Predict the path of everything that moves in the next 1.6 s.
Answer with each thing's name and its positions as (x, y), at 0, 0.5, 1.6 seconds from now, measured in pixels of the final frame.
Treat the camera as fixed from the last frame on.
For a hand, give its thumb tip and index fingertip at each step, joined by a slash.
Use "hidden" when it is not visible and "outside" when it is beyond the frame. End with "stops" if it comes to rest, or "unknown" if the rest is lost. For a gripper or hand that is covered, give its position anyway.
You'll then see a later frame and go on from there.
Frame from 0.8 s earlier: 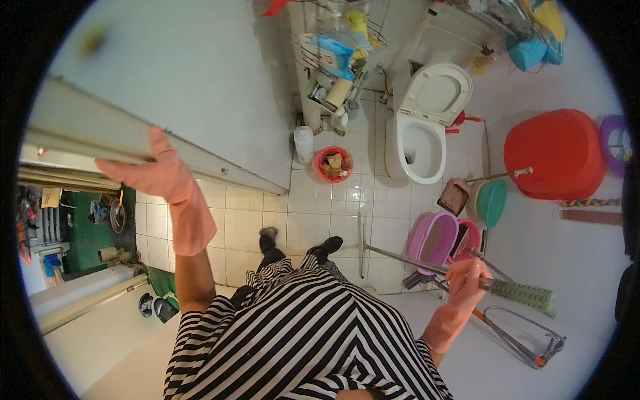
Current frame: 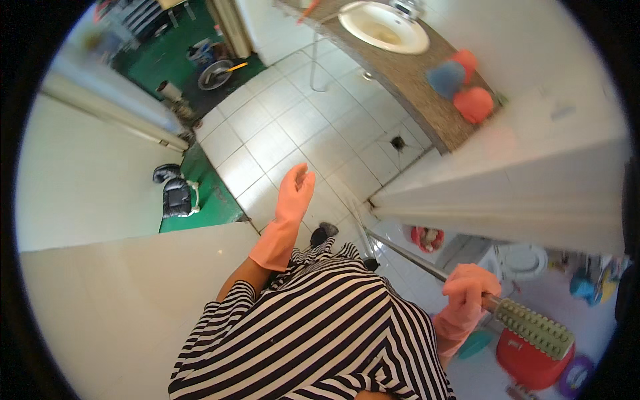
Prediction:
floor squeegee with metal pole and green grip: (438, 274) (350, 72) (339, 5)
left hand: (312, 176)/(305, 165) (298, 162)/(295, 161) (254, 67)/(253, 74)
right hand: (462, 277)/(449, 288) (382, 48)/(365, 70) outside/(346, 3)

